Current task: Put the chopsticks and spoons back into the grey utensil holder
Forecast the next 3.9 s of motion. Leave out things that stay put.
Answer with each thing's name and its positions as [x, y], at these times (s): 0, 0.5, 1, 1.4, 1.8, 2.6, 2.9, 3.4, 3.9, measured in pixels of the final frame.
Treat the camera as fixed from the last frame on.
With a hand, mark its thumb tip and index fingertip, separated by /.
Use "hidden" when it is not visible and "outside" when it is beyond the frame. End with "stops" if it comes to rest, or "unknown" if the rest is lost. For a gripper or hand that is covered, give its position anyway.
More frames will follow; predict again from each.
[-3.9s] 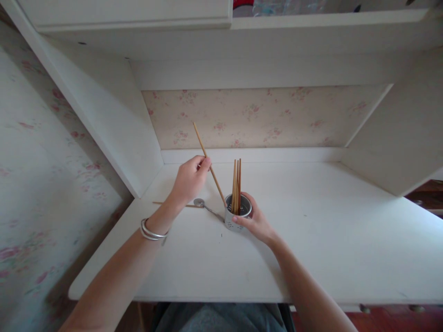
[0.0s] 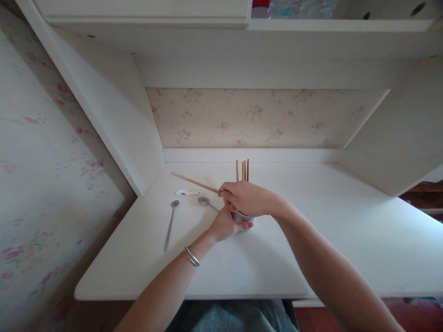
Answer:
light wooden chopstick: [208, 187] [263, 172] [254, 189] hidden hidden hidden hidden hidden hidden
bunch of wooden chopsticks: [245, 176] [245, 176] [248, 189] stops
metal spoon with wide bowl: [212, 207] [212, 207] [212, 207] [212, 207] [212, 207] [212, 207] [219, 209] [216, 207] [231, 176]
left hand: [254, 225]/[249, 208] [253, 226]/[238, 191] [253, 227]/[241, 193] [252, 231]/[245, 195] [252, 230]/[245, 194] [237, 214]/[234, 209] [220, 204]/[210, 214] [217, 203]/[213, 210] [234, 177]/[232, 184]
right hand: [224, 197]/[222, 203] [255, 185]/[254, 181] [248, 186]/[246, 186] [242, 186]/[238, 187] [244, 188]/[240, 189] [252, 226]/[245, 202] stops

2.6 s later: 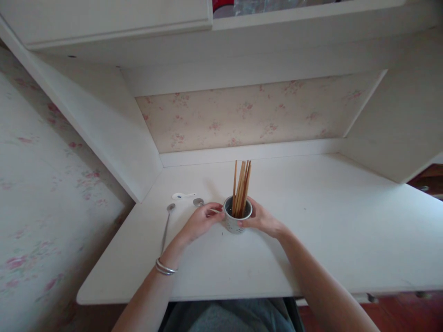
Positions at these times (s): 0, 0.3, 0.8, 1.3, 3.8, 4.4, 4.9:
metal spoon with wide bowl: [204, 206] [211, 210] [209, 209] [214, 177] [229, 200] stops
long slender metal spoon: [167, 227] [167, 227] [167, 227] [167, 227] [248, 178] [253, 193] [248, 196]
left hand: [225, 214]/[225, 209] [212, 205]/[204, 216] [210, 204]/[207, 211] [216, 177]/[217, 184] [246, 228]/[240, 202] stops
right hand: [239, 225]/[234, 202] [241, 223]/[234, 201] [241, 225]/[234, 202] [241, 224]/[233, 202] [236, 183]/[234, 187] [249, 194]/[248, 200] [245, 205]/[242, 196]

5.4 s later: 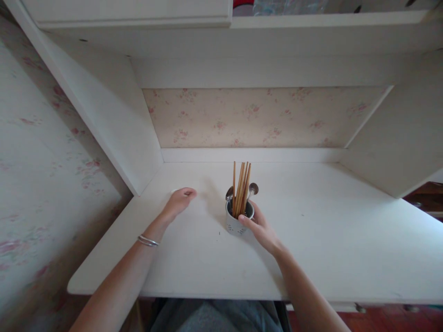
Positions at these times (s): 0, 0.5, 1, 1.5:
white ceramic soup spoon: [188, 193] [181, 192] [195, 167] [243, 195]
left hand: [196, 193]/[196, 193] [173, 193]/[170, 196] [178, 159]/[178, 163] [235, 184]/[230, 186]

